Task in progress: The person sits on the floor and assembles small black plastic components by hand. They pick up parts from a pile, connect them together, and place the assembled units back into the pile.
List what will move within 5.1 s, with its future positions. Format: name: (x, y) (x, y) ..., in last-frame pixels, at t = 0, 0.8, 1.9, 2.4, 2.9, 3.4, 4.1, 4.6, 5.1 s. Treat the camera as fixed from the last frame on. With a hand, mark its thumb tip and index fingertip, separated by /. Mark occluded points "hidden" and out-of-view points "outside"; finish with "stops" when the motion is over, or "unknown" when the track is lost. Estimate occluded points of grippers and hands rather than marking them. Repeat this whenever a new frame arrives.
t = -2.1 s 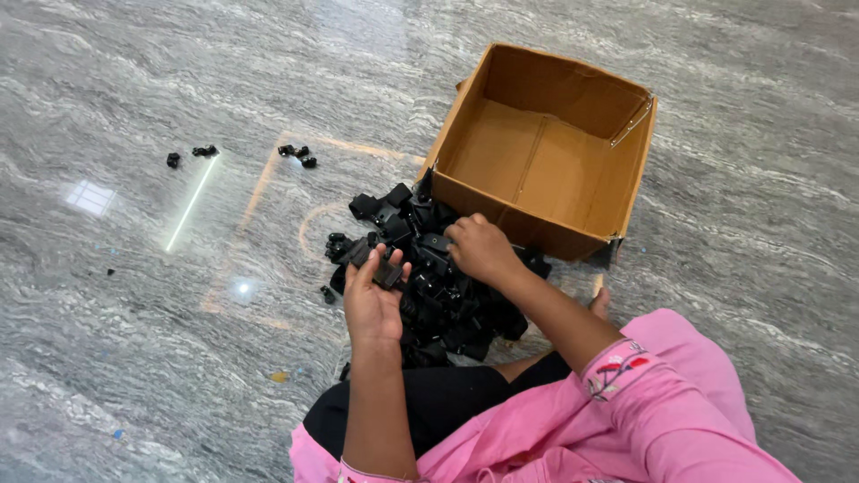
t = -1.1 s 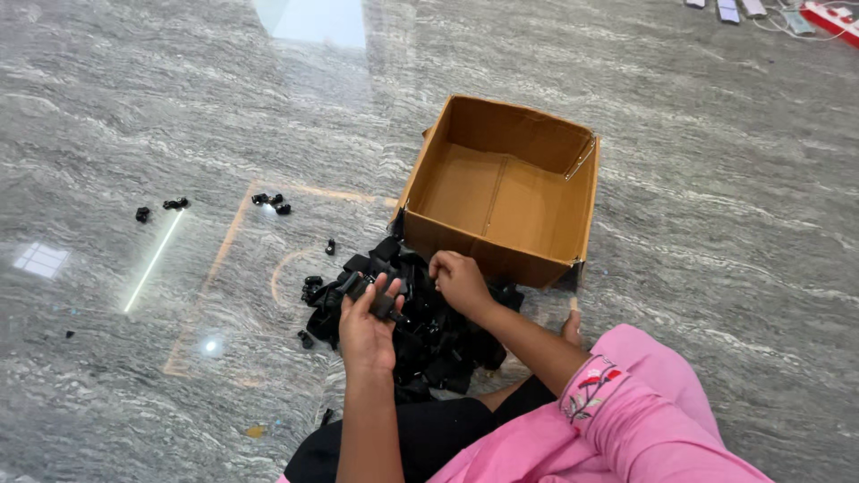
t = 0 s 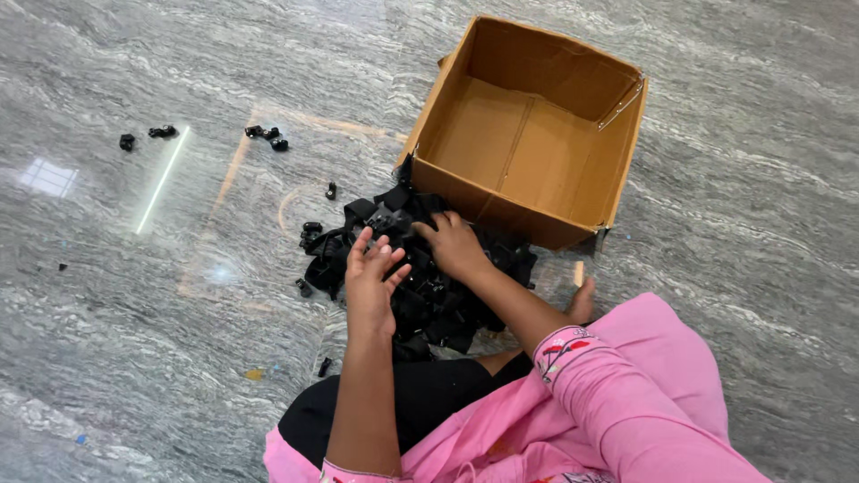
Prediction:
black phone clamp with strap mount: (389, 225) (429, 247) (537, 235) (560, 232) (564, 226) (522, 254) (494, 273) (501, 281) (503, 283)
left hand: (386, 249)/(369, 229) (443, 273)/(434, 231) (484, 315)/(489, 278) (439, 306)/(438, 252) (403, 268)/(416, 262) (465, 288)/(445, 245) (497, 318)/(473, 252) (482, 321)/(482, 263) (494, 323)/(489, 268)
right hand: (432, 239)/(419, 222) (487, 226)/(483, 218) (556, 204)/(540, 204) (616, 182)/(589, 185) (640, 167)/(627, 170) (558, 217)/(530, 225) (508, 247)/(488, 254) (544, 228)/(531, 206) (543, 217)/(530, 216)

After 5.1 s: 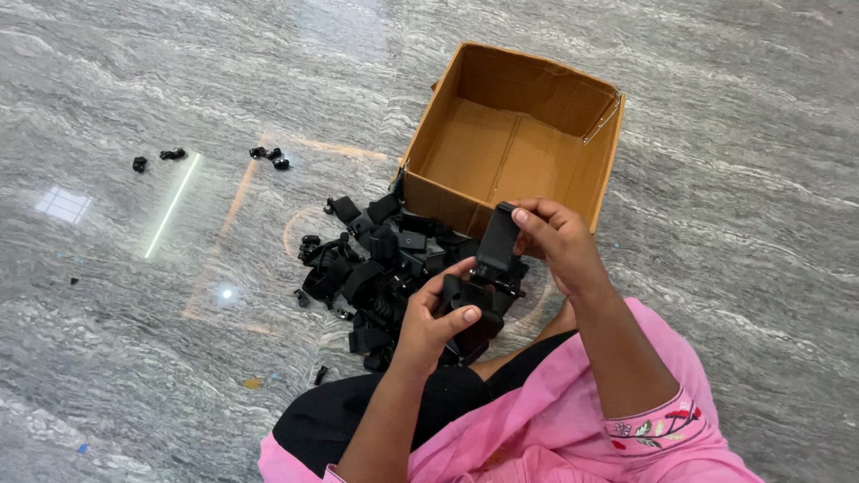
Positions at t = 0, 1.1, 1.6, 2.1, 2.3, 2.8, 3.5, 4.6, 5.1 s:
black phone clamp with strap mount: (486, 276) (457, 273) (469, 272) (480, 276) (476, 287) (478, 286) (480, 287) (484, 292) (487, 299)
left hand: (476, 311)/(473, 264) (442, 302)/(446, 261) (470, 307)/(447, 257) (476, 323)/(462, 260) (441, 307)/(466, 268) (468, 310)/(452, 284) (463, 309)/(451, 288) (471, 307)/(460, 281) (478, 313)/(464, 283)
right hand: (521, 215)/(510, 216) (479, 267)/(488, 273) (498, 255)/(474, 248) (499, 224)/(487, 240) (501, 272)/(483, 226) (492, 306)/(500, 260) (486, 305)/(494, 239) (496, 277)/(507, 266) (488, 277)/(494, 252)

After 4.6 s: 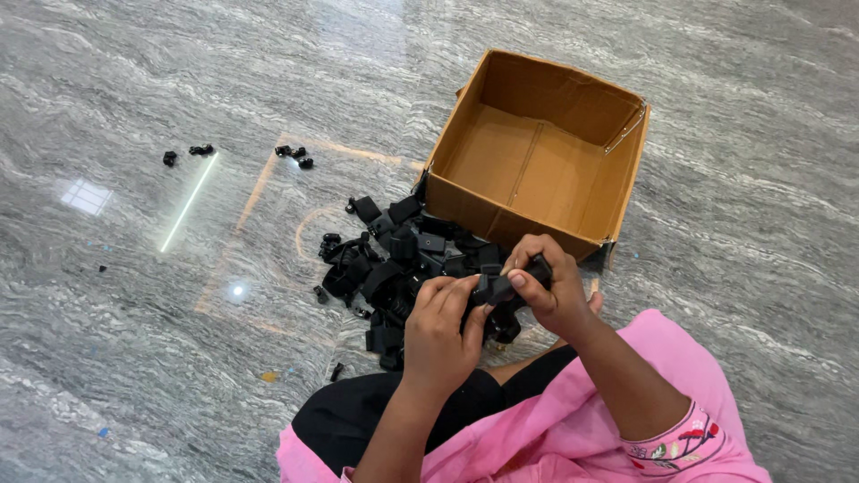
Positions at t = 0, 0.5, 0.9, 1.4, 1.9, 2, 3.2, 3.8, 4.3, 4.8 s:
black phone clamp with strap mount: (499, 290) (502, 297) (500, 308) (507, 321) (519, 325) (520, 330) (511, 303) (510, 310) (517, 319) (516, 318)
left hand: (486, 303)/(477, 278) (492, 311)/(480, 280) (499, 326)/(487, 301) (525, 345)/(501, 333) (502, 339)/(512, 312) (508, 342)/(529, 339) (518, 324)/(494, 294) (486, 307)/(497, 277) (512, 341)/(519, 327) (524, 347)/(519, 315)
right hand: (512, 275)/(522, 265) (505, 274)/(511, 250) (508, 263)/(506, 279) (520, 281)/(516, 292) (541, 274)/(532, 290) (545, 279)/(533, 296) (500, 249)/(506, 265) (521, 297)/(528, 290) (520, 286)/(526, 291) (527, 285)/(533, 287)

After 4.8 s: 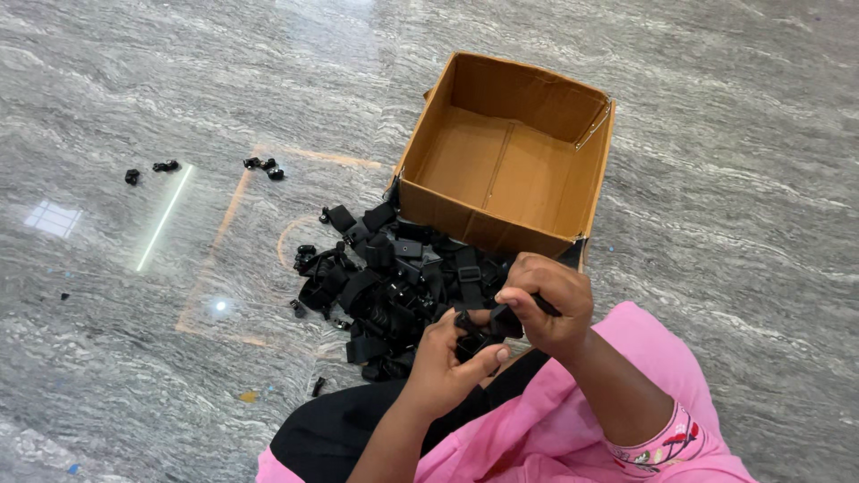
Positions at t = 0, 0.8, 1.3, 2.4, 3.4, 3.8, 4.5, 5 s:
black phone clamp with strap mount: (494, 326) (491, 305) (506, 293) (494, 306) (481, 293) (439, 264) (479, 249) (542, 210)
left hand: (505, 354)/(498, 322) (505, 325)/(471, 284) (523, 322)/(485, 274) (503, 331)/(507, 319) (491, 310)/(470, 291) (451, 280)/(435, 270) (450, 314)/(443, 292) (528, 373)/(506, 291)
right hand: (500, 294)/(508, 295) (506, 243)/(507, 259) (519, 218)/(515, 240) (496, 248)/(494, 261) (483, 230)/(484, 250) (604, 198)/(595, 192) (500, 241)/(495, 240) (563, 208)/(561, 203)

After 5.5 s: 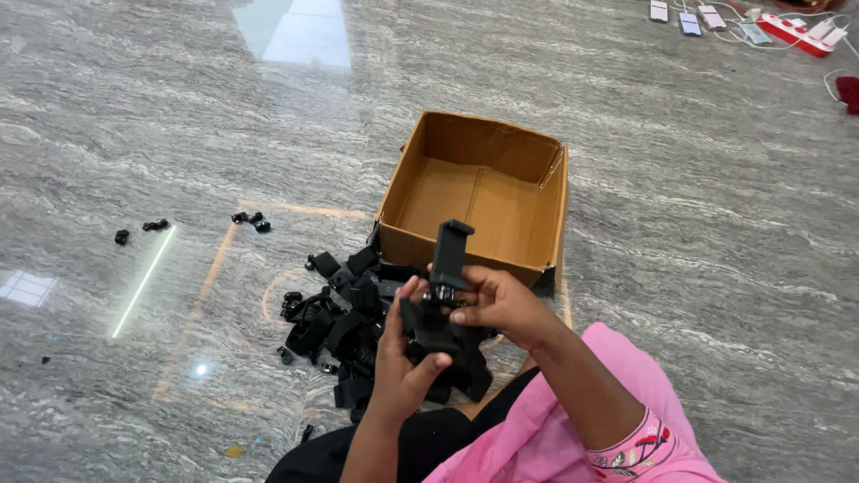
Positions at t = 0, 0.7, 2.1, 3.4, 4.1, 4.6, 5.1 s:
black phone clamp with strap mount: (444, 298) (507, 273) (405, 313) (421, 334) (416, 334) (413, 326) (451, 345)
left hand: (451, 354)/(412, 279) (474, 366)/(473, 337) (419, 345)/(408, 303) (405, 330)/(426, 335) (396, 333)/(421, 333) (399, 327)/(416, 321) (434, 343)/(449, 343)
right hand: (457, 316)/(439, 274) (509, 242)/(497, 247) (429, 324)/(429, 307) (433, 348)/(452, 346) (429, 347)/(449, 345) (428, 327)/(448, 332) (450, 291)/(429, 284)

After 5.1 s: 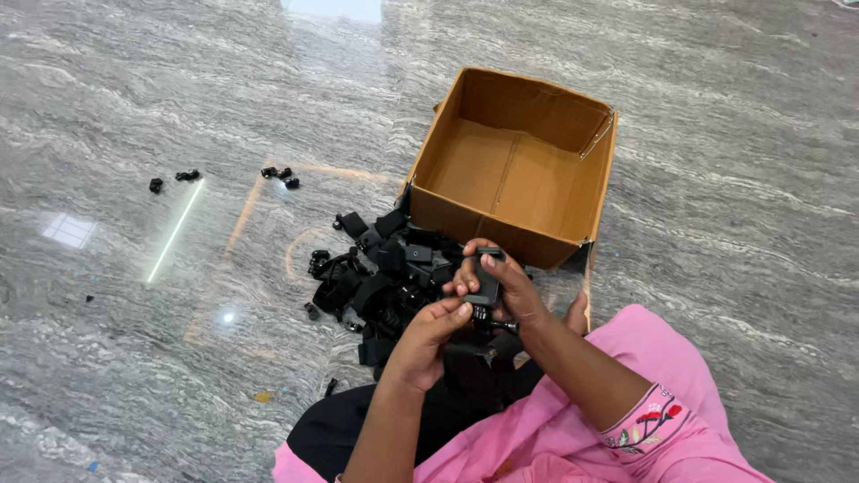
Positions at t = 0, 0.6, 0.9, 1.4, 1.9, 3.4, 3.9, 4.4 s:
black phone clamp with strap mount: (483, 311) (490, 301) (491, 300) (487, 301) (487, 298) (489, 293) (560, 249) (558, 257)
left hand: (465, 307)/(481, 308) (480, 315)/(470, 305) (488, 318)/(474, 306) (489, 321)/(467, 318) (490, 318)/(467, 284) (490, 316)/(478, 313) outside/(381, 448) (292, 424)/(284, 422)
right hand: (488, 255)/(464, 246) (492, 258)/(480, 247) (493, 252)/(484, 245) (477, 261)/(472, 251) (492, 278)/(481, 257) (471, 282)/(474, 265) (595, 185)/(591, 189) (595, 189)/(597, 194)

